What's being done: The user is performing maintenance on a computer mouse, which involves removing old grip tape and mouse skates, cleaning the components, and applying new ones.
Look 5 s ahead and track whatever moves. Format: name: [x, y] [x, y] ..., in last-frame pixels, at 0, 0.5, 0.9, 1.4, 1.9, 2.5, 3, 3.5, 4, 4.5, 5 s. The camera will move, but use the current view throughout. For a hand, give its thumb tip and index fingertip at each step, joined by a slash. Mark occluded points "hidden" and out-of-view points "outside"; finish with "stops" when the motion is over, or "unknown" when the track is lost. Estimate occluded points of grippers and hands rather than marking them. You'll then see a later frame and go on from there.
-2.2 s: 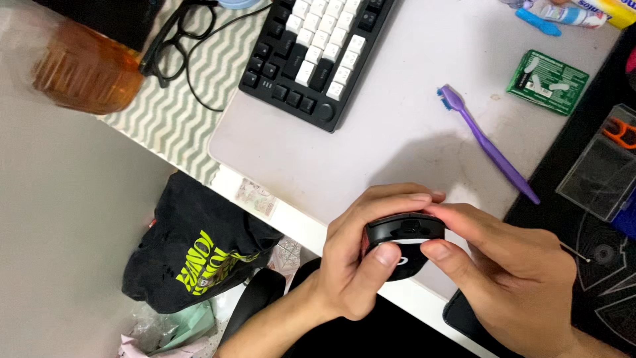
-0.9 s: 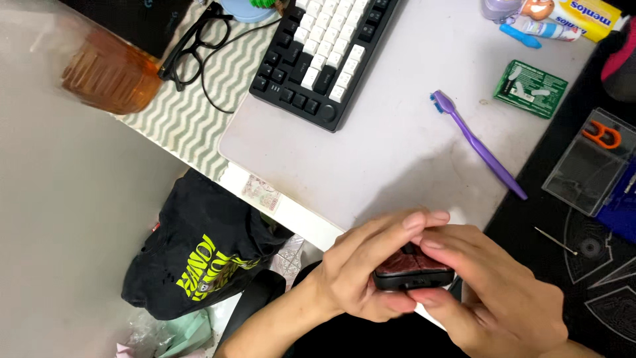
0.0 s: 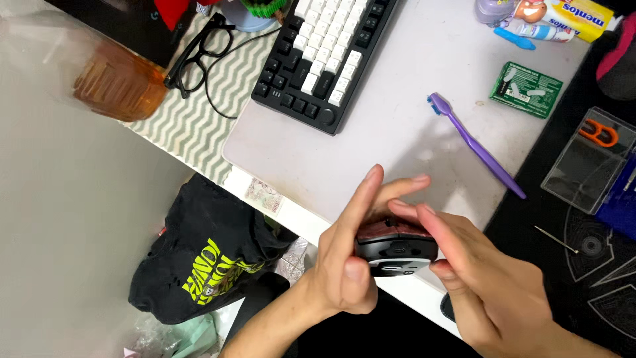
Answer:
black computer mouse with red grip tape: [396, 249] [400, 259] [408, 263] [409, 261] [418, 266] [418, 265] [424, 264] [417, 267] [423, 267] [435, 267] [424, 270]
left hand: [357, 263]/[371, 173] [418, 289]/[386, 192] [378, 286]/[390, 198] [385, 276]/[408, 198] [395, 257]/[415, 183] [390, 251]/[418, 179] [418, 262]/[426, 189] [400, 259]/[433, 195] [405, 264]/[421, 191] [428, 280]/[434, 204] [412, 255]/[417, 188]
right hand: [450, 259]/[422, 210] [430, 277]/[416, 240] [435, 281]/[419, 241] [444, 263]/[431, 229] [442, 259]/[441, 221] [445, 243]/[435, 222] [458, 253]/[445, 227] [458, 257]/[443, 220] [437, 267]/[447, 221] [437, 276]/[441, 238] [447, 262]/[443, 229]

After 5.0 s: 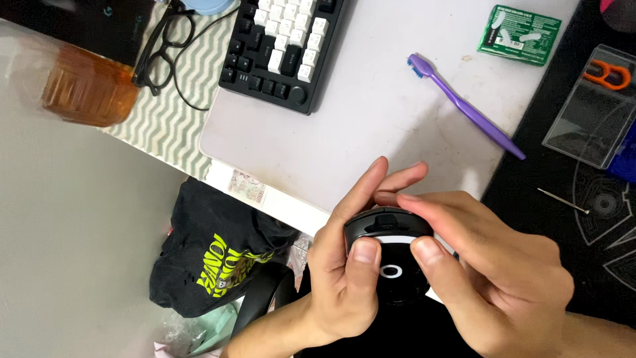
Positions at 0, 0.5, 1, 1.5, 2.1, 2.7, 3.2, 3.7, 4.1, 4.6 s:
black computer mouse with red grip tape: [391, 253] [387, 246] [395, 256] [396, 253] [397, 256] [388, 248] [396, 252] [397, 260] [399, 255] [403, 275]
left hand: [368, 239]/[377, 163] [398, 251]/[390, 174] [366, 247]/[381, 164] [374, 252]/[384, 165] [367, 252]/[391, 159] [344, 226]/[378, 149] [350, 256]/[385, 153] [369, 248]/[394, 169] [401, 264]/[385, 165] [381, 302]/[379, 206]
right hand: [420, 240]/[413, 205] [417, 239]/[420, 210] [430, 236]/[418, 204] [444, 248]/[432, 200] [435, 235]/[424, 205] [442, 236]/[424, 182] [427, 229]/[421, 192] [433, 235]/[419, 206] [468, 273]/[430, 203] [440, 283]/[420, 246]

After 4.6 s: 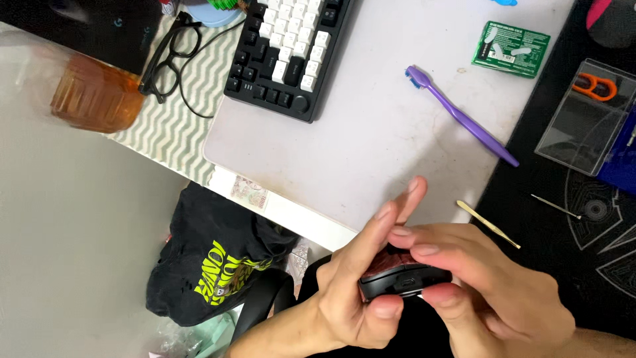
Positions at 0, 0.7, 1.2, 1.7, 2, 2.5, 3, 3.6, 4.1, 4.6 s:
black computer mouse with red grip tape: [402, 275] [388, 249] [360, 176] [370, 165] [369, 161] [366, 158] [352, 155] stops
purple toothbrush: [460, 116] [460, 116] [460, 116] [460, 116] [460, 116] [460, 116] [460, 116] [455, 187] [426, 214] [432, 208]
small white mouse skate: [521, 51] [521, 51] [521, 51] hidden hidden hidden [408, 186] [372, 169] [365, 165] [359, 162]
left hand: [383, 300]/[380, 209] [318, 251]/[364, 163] [349, 158]/[358, 135] [370, 161]/[336, 116] [364, 159]/[334, 114] [355, 155]/[336, 120] [390, 191]/[400, 186] [355, 177]/[362, 185] [352, 183]/[355, 174] [350, 185]/[352, 172]
right hand: [438, 284]/[418, 249] [472, 228]/[430, 180] [553, 167]/[549, 157] [519, 76]/[522, 50] [517, 63]/[523, 39] [539, 45]/[534, 50] [420, 176]/[412, 184] [451, 201]/[459, 185] [427, 216]/[435, 216] [430, 216]/[440, 219]

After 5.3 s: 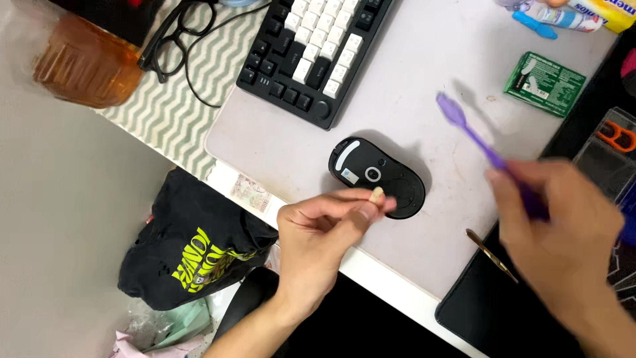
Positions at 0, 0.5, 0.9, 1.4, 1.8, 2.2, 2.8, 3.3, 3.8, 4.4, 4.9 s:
black computer mouse with red grip tape: [377, 177] [377, 177] [377, 177] [373, 174] [374, 177] [373, 177] [373, 180] [376, 186] [397, 204] [423, 233] [422, 247]
purple toothbrush: [496, 161] [472, 136] stops
small white mouse skate: [377, 195] [389, 212] [389, 219] [382, 204] [382, 205] [378, 205] [381, 206] [384, 213] [406, 235] [440, 268] [442, 281]
left hand: [372, 209]/[372, 218] [361, 209]/[369, 198] [370, 224]/[375, 223] [374, 216]/[376, 169] [377, 210]/[378, 187] [378, 207]/[375, 189] [380, 201]/[365, 193] [379, 200]/[364, 210] [365, 241]/[344, 139] [388, 240]/[398, 190] [397, 224]/[429, 212]
right hand: [494, 177]/[505, 176] [413, 216]/[408, 202] [401, 222]/[398, 218] [396, 216]/[390, 205] [400, 234]/[389, 212] [404, 237]/[390, 216] [394, 231]/[386, 213] [391, 222]/[406, 173] [424, 242]/[434, 182] [453, 275]/[463, 211] [449, 287]/[455, 228]

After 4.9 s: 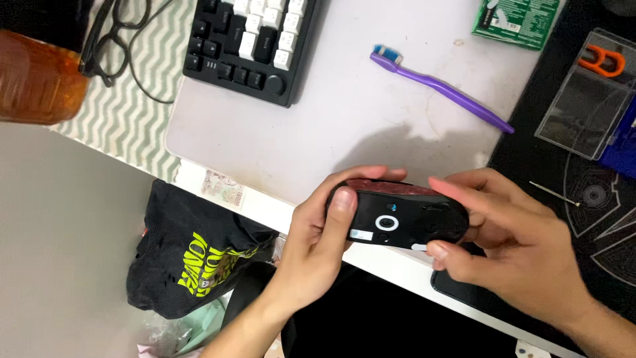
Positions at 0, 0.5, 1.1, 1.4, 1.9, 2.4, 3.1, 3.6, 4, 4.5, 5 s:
black computer mouse with red grip tape: [397, 214] [398, 219] [392, 218] [390, 219] [392, 223] [387, 222] [384, 225] [381, 208] [378, 208] [371, 200] [340, 151]
small white mouse skate: [419, 247] hidden hidden hidden hidden hidden hidden hidden [403, 221] [403, 198] [366, 148]
small white mouse skate: [502, 17] [502, 17] [502, 17] [502, 17] [502, 17] [502, 17] [502, 17] [502, 17] [502, 17] [467, 76] [430, 138]
left hand: [353, 192]/[392, 175] [424, 257]/[372, 172] [416, 251]/[356, 170] [413, 250]/[352, 167] [415, 251]/[354, 180] [407, 252]/[344, 175] [411, 252]/[342, 190] [418, 239]/[351, 171] [358, 192]/[373, 185] [341, 180]/[360, 170] [311, 145]/[325, 121]
right hand: [434, 251]/[432, 189] [433, 250]/[443, 188] [425, 261]/[430, 192] [425, 259]/[440, 194] [418, 260]/[439, 194] [432, 256]/[447, 193] [425, 255]/[443, 193] [419, 240]/[425, 173] [475, 199]/[438, 138] [507, 26]/[502, 19] outside/[528, 5]

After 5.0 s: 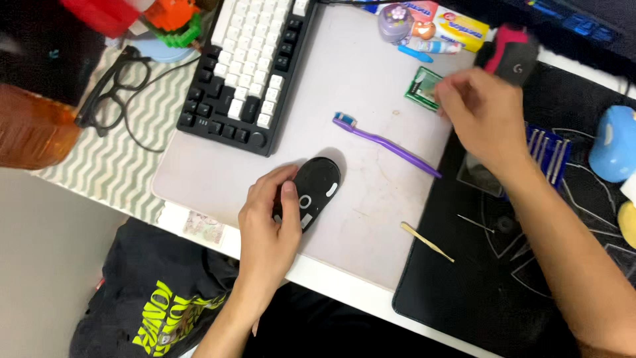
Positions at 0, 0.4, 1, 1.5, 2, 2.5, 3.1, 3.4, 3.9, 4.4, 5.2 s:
black computer mouse with red grip tape: [312, 191] [294, 190] stops
purple toothbrush: [388, 144] [388, 144] [393, 171] [378, 229] [376, 230] [375, 241] [399, 170] [391, 167] [400, 169] stops
small white mouse skate: [332, 189] [320, 185] stops
small white mouse skate: [378, 184] [352, 223] [323, 205] [317, 199] [311, 191] [314, 202] [319, 215] [346, 250] [379, 260] [361, 271] [322, 241]
left hand: [290, 186]/[300, 168] [342, 228]/[336, 202] [313, 215]/[328, 202] [303, 219]/[328, 208] [304, 222]/[317, 201] [301, 223]/[307, 221] [307, 220]/[320, 217] [322, 253]/[335, 248] [374, 276]/[366, 265] [349, 268]/[342, 263] [320, 245]/[313, 241]
right hand: [442, 87]/[437, 92] [366, 209]/[364, 216] [398, 173]/[391, 173] [378, 233]/[379, 229] [380, 236]/[380, 231] [377, 247]/[379, 239] [400, 180]/[400, 175] [405, 175]/[399, 164] [384, 264]/[393, 261] [376, 270]/[382, 266] [358, 262]/[342, 243]

